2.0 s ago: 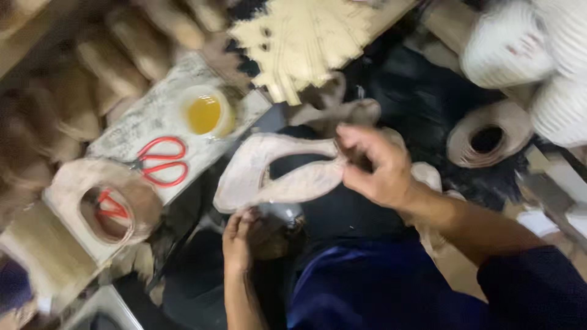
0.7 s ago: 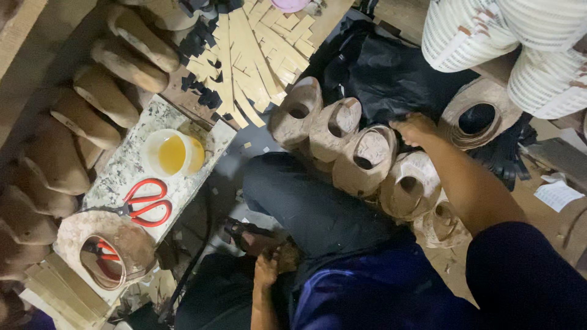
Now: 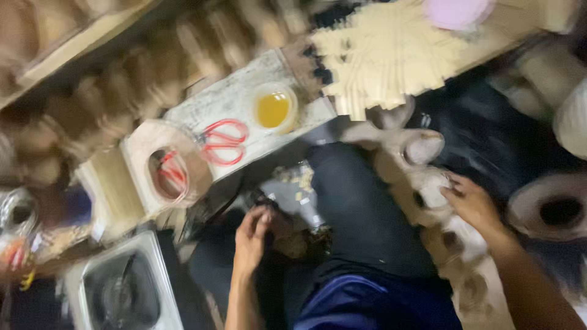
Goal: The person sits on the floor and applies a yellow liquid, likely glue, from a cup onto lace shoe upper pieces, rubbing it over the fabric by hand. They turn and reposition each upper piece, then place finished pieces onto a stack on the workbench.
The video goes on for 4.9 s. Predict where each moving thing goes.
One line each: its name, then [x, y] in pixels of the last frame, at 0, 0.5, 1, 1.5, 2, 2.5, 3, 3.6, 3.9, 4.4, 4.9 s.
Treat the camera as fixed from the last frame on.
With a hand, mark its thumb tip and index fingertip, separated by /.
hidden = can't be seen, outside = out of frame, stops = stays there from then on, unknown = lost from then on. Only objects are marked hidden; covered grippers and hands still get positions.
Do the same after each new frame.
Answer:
pale pink lace shoe upper: [165, 165] [165, 165] [176, 151] [189, 288] [209, 253] [230, 277] [229, 288] [248, 265] [267, 251] [248, 259] [214, 281]
left hand: [267, 216]/[268, 209] [201, 199]/[179, 179] [213, 194]/[213, 196] [206, 252]/[201, 247] [221, 234]/[215, 224] [243, 229]/[248, 230] [227, 241]/[240, 236] [246, 208]/[258, 200] [249, 205]/[257, 192] [239, 199]/[247, 190] [219, 219]/[230, 207]
right hand: [436, 185]/[445, 170] [398, 147]/[398, 128] [357, 155]/[351, 135] [370, 163]/[367, 139] [503, 221]/[515, 189] [358, 176]/[352, 152] [273, 135]/[270, 106] [278, 199]/[247, 196] [281, 196]/[256, 203] [270, 188]/[249, 195] [267, 125]/[263, 93]

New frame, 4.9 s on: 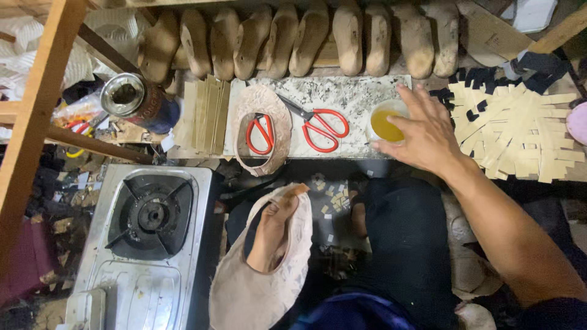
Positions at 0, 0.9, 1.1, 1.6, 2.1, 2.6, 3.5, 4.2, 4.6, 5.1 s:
pale pink lace shoe upper: [263, 259] [324, 250] [310, 249] [325, 240] [315, 237] [316, 239] [319, 233] [307, 234] [295, 231] [297, 229]
left hand: [293, 206]/[303, 200] [322, 196]/[332, 186] [316, 192]/[326, 181] [316, 189]/[316, 169] [311, 189]/[310, 171] [314, 186]/[319, 171] [313, 185]/[322, 180] [322, 208]/[333, 209] [315, 204]/[324, 208] [312, 210]/[323, 211]
right hand: [377, 148]/[388, 120] [359, 202]/[335, 189] [361, 216]/[336, 210] [346, 218]/[341, 189] [373, 152]/[386, 123] [359, 218]/[346, 199] [352, 217]/[346, 194] [355, 213]/[338, 200] [359, 218]/[340, 214] [377, 151]/[389, 120]

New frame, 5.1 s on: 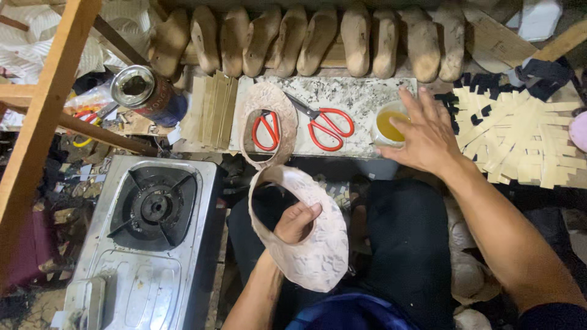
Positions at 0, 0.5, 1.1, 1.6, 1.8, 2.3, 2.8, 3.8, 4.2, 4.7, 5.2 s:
pale pink lace shoe upper: [299, 227] [296, 218] [296, 219] [298, 243] [293, 248] [284, 241] [301, 249] [286, 243] [286, 245] [289, 240] [287, 239]
left hand: [315, 209]/[326, 210] [312, 202]/[325, 202] [310, 194]/[325, 192] [329, 223]/[339, 219] [323, 221]/[334, 221] [318, 221]/[329, 215] [339, 237]/[352, 228] [323, 225]/[334, 212] [324, 230]/[337, 219] [322, 217]/[335, 204] [318, 206]/[329, 200]
right hand: [381, 153]/[395, 123] [363, 221]/[355, 200] [361, 221]/[345, 212] [358, 217]/[351, 192] [379, 153]/[388, 132] [390, 183]/[387, 178] [360, 220]/[341, 217] [362, 217]/[349, 212] [362, 221]/[351, 220] [367, 216]/[356, 212] [362, 220]/[349, 216]

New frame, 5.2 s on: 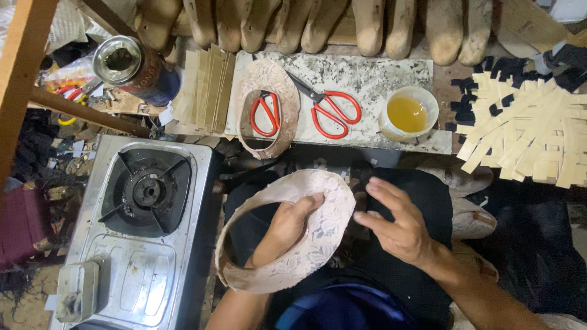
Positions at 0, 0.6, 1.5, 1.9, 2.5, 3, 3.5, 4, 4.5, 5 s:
pale pink lace shoe upper: [287, 231] [293, 209] [320, 237] [319, 228] [315, 223] [310, 220] [320, 224] [318, 213] [305, 203] [310, 198]
left hand: [321, 197]/[332, 191] [295, 178]/[302, 187] [334, 213]/[338, 178] [334, 200]/[340, 190] [328, 201]/[332, 196] [320, 196]/[324, 183] [336, 200]/[340, 196] [341, 202]/[346, 208] [324, 197]/[328, 202] [329, 191]/[340, 191]
right hand: [366, 214]/[354, 210] [391, 139]/[404, 111] [371, 187]/[349, 178] [370, 193]/[352, 187] [373, 168]/[373, 145] [396, 138]/[409, 140] [364, 202]/[346, 192] [358, 207]/[354, 176] [397, 142]/[410, 121] [358, 222]/[345, 203]

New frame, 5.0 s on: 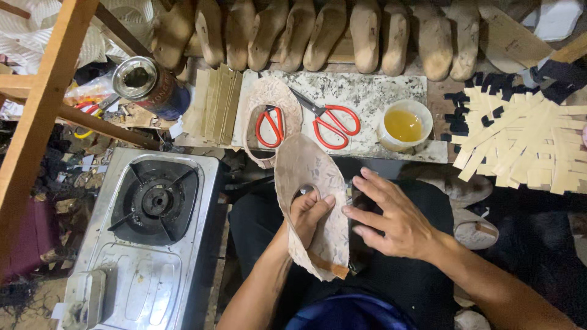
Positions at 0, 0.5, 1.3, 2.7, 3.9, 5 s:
pale pink lace shoe upper: [313, 206] [311, 201] [299, 182] [315, 185] [320, 190] [362, 217]
left hand: [331, 200]/[341, 200] [330, 199]/[340, 197] [331, 195]/[337, 198] [334, 195]/[345, 199] [328, 196]/[343, 196] [340, 240]/[348, 228]
right hand: [359, 229]/[346, 211] [369, 212]/[350, 201] [393, 159]/[401, 138] [364, 225]/[346, 220] [361, 235]/[343, 227] [414, 280]/[456, 245]

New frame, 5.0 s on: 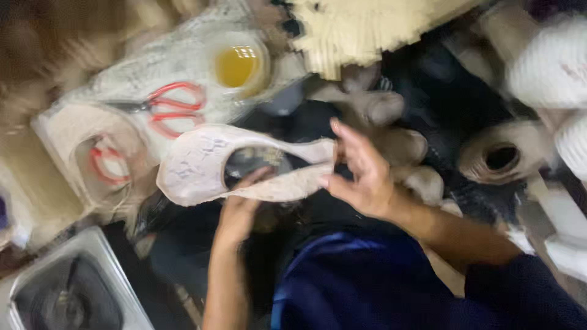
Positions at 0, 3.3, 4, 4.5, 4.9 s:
pale pink lace shoe upper: [96, 156] [96, 156] [108, 189] [116, 264] [208, 206]
right hand: [325, 184]/[336, 127] [306, 131]/[300, 114] [246, 87]/[240, 58] [240, 78]/[256, 69] [248, 173]/[219, 170]

